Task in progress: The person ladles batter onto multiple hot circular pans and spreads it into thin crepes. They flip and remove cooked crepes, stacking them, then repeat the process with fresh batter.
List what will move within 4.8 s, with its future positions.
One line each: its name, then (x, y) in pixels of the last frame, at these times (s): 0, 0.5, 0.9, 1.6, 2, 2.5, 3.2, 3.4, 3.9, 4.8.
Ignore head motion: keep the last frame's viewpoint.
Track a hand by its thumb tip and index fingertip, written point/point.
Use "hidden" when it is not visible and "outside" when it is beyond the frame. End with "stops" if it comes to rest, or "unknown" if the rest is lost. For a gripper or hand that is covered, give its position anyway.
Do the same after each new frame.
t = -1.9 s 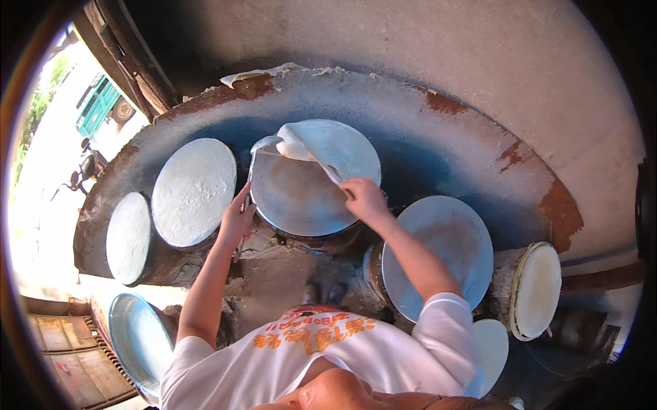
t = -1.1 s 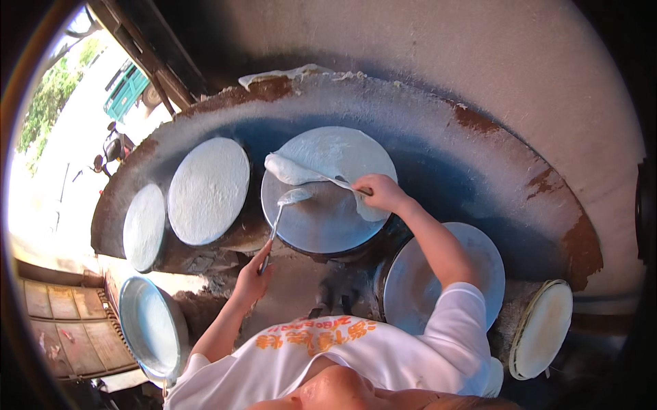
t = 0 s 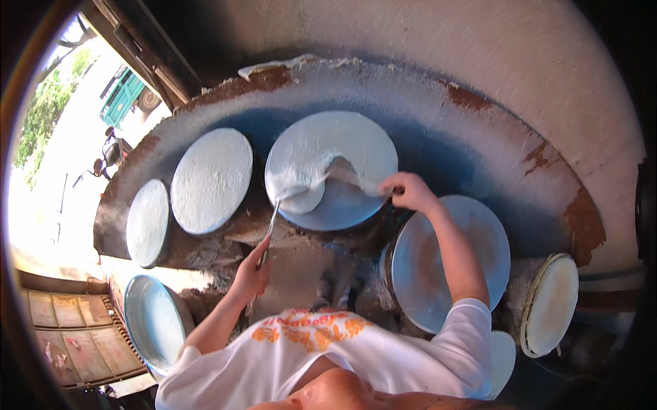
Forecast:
metal ladle: (273, 220) (217, 191) (185, 204) (225, 202) (279, 195) (300, 163) (284, 181) (287, 216) (250, 156) (468, 303)
long wooden spatula: (354, 179) (277, 211) (295, 222) (358, 206) (361, 203) (381, 208) (361, 230) (320, 209) (328, 222) (443, 324)
left hand: (272, 265)/(268, 239) (211, 222)/(218, 199) (181, 225)/(190, 198) (220, 234)/(231, 201) (270, 224)/(279, 193) (282, 174)/(296, 159) (287, 181)/(284, 180) (296, 217)/(288, 221) (240, 151)/(227, 167) (462, 300)/(465, 302)
right hand: (394, 200)/(382, 188) (276, 227)/(281, 216) (283, 234)/(297, 228) (351, 235)/(360, 225) (366, 236)/(372, 222) (376, 239)/(383, 229) (353, 260)/(359, 250) (317, 242)/(325, 229) (337, 241)/(344, 228) (417, 329)/(433, 327)

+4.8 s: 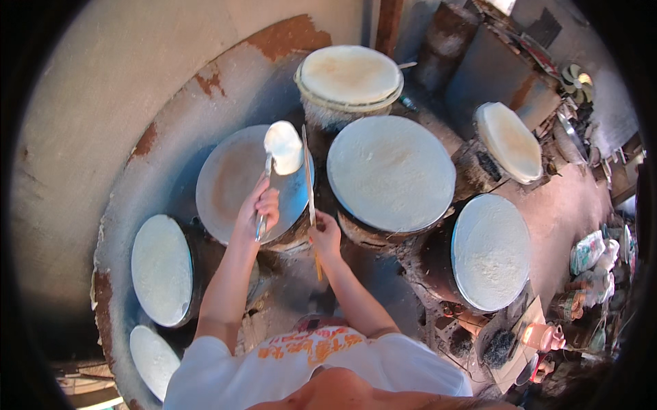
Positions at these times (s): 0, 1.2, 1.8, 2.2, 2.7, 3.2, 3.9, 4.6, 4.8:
metal ladle: (267, 176) (214, 191) (194, 214) (235, 238) (261, 240) (249, 269) (181, 247) (152, 285) (154, 280)
long wooden spatula: (311, 200) (264, 169) (254, 177) (250, 179) (240, 173) (258, 199) (289, 203) (268, 222) (267, 255)
left hand: (262, 182)/(263, 179) (221, 202)/(212, 184) (201, 230)/(196, 215) (257, 262)/(237, 247) (285, 283)/(265, 263) (280, 306)/(253, 290) (202, 280)/(181, 254) (171, 315)/(155, 285) (174, 312)/(160, 282)
right hand: (310, 228)/(314, 211) (287, 201)/(279, 189) (290, 187)/(276, 181) (292, 180)/(278, 179) (278, 165)/(267, 166) (302, 175)/(289, 179) (328, 212)/(318, 205) (266, 237)/(266, 228) (283, 283)/(281, 273)

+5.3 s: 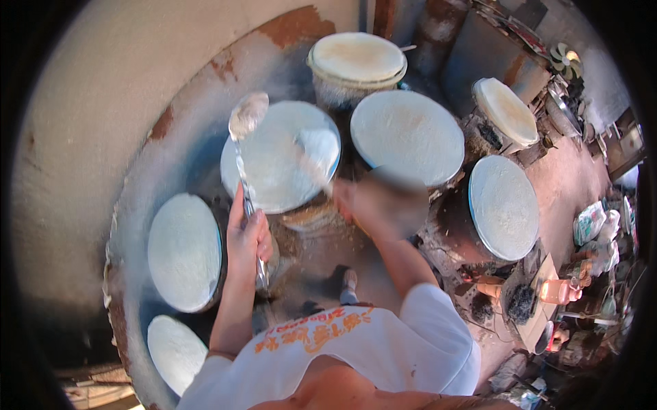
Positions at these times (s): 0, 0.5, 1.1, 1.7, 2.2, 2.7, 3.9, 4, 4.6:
metal ladle: (244, 184) (281, 148) (273, 141) (308, 193) (263, 299) outside hidden hidden hidden
long wooden spatula: (318, 176) (333, 148) (344, 144) (313, 179) (340, 174) (285, 347) (439, 91) (436, 92) (439, 81)
left hand: (260, 215)/(242, 189) (294, 178)/(276, 155) (269, 141)/(271, 141) (312, 188)/(312, 191) (272, 326)/(294, 345) outside (396, 146)/(390, 125) (394, 147)/(387, 126) (355, 126)/(353, 123)
right hand: (333, 195)/(328, 193) (347, 167)/(343, 155) (362, 170)/(362, 159) (335, 210)/(331, 203) (362, 196)/(355, 187) (336, 340)/(324, 336) (457, 128)/(463, 128) (457, 128)/(462, 128) (456, 119)/(461, 117)

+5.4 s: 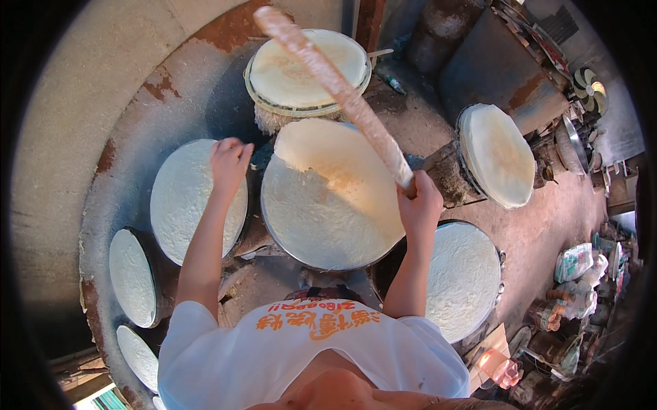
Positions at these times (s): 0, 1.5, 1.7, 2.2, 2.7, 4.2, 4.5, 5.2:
long wooden spatula: (349, 102) (363, 211) (363, 216) (361, 225) (518, 189) (529, 281) (520, 302) (482, 365)
thin round crepe: (334, 193) (340, 204) (340, 204) (335, 200) (433, 158) (517, 176) stops
thin round crepe: (458, 280) (458, 280) (458, 280) (458, 280) (458, 280) (458, 280) (453, 289) (486, 319)
left hand: (253, 149)/(249, 143) (297, 252)/(305, 247) (301, 256)/(308, 251) (303, 246)/(307, 244) (498, 123)/(495, 115) (420, 229)/(418, 208) (426, 226)/(417, 222) (464, 278)/(457, 277)
right hand: (400, 188)/(410, 186) (400, 261)/(401, 243) (396, 266)/(394, 252) (394, 264)/(400, 250) (472, 221)/(475, 229) (495, 308)/(496, 312) (500, 314)/(498, 318) (466, 345)/(455, 349)

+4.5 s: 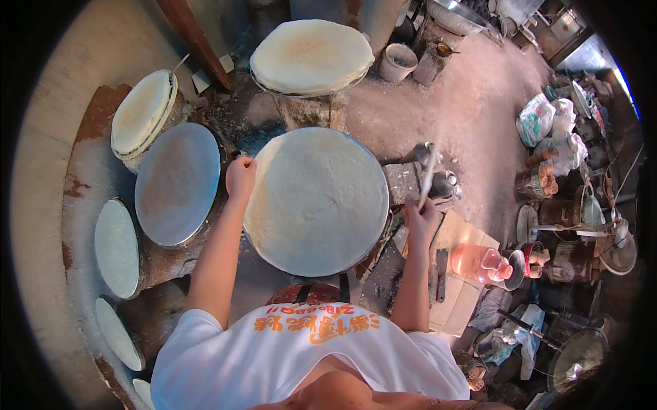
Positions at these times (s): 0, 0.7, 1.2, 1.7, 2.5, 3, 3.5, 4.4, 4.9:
long wooden spatula: (430, 169) (440, 270) (460, 125) outside (279, 88) (228, 147) (193, 179) (116, 267) (87, 301)
thin round crepe: (316, 201) (318, 205) (294, 191) (296, 12) (309, 57) stops
dark wiping cloth: hidden hidden hidden hidden hidden (407, 224) (369, 176) (253, 198) (197, 122)
left hand: (257, 162)/(251, 164) (262, 179)/(256, 184) (213, 166)/(212, 167) (229, 15)/(233, 12) (286, 157)/(294, 153) (267, 208)/(279, 200) (249, 235)/(257, 226) (167, 290)/(169, 282) (124, 307)/(125, 300)
right hand: (411, 197)/(413, 203) (401, 255)/(387, 266) (412, 165)/(429, 160) (378, 26)/(382, 24) (285, 144)/(291, 130) (405, 236)/(419, 223) (380, 186)/(380, 166) (260, 209)/(251, 194) (200, 124)/(193, 119)

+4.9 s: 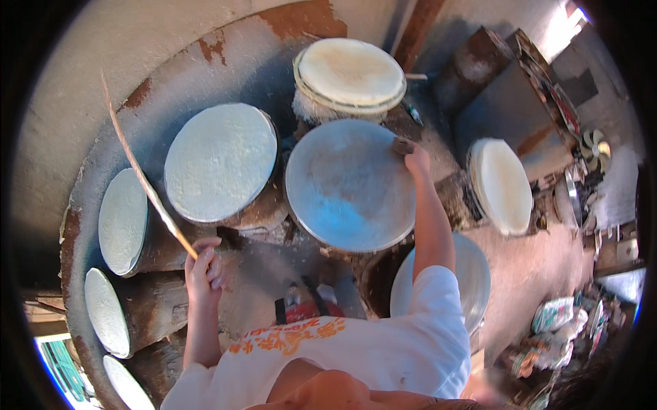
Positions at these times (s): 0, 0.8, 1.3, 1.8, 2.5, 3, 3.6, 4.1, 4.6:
long wooden spatula: (149, 190) (190, 193) (232, 245) (247, 241) (383, 301) (198, 359) outside outside outside
dark wiping cloth: (403, 147) (376, 250) (377, 229) (346, 263) hidden hidden hidden hidden hidden
left hand: (207, 249)/(214, 242) (239, 251)/(247, 249) (281, 317)/(288, 316) (280, 305)/(290, 303) (376, 360)/(371, 361) (208, 401)/(200, 398) outside outside outside
right hand: (406, 153)/(402, 140) (366, 260)/(370, 245) (372, 240)/(373, 223) (362, 275)/(360, 261) (461, 341)/(460, 336) (239, 374)/(236, 373) outside (206, 409)/(203, 409) outside

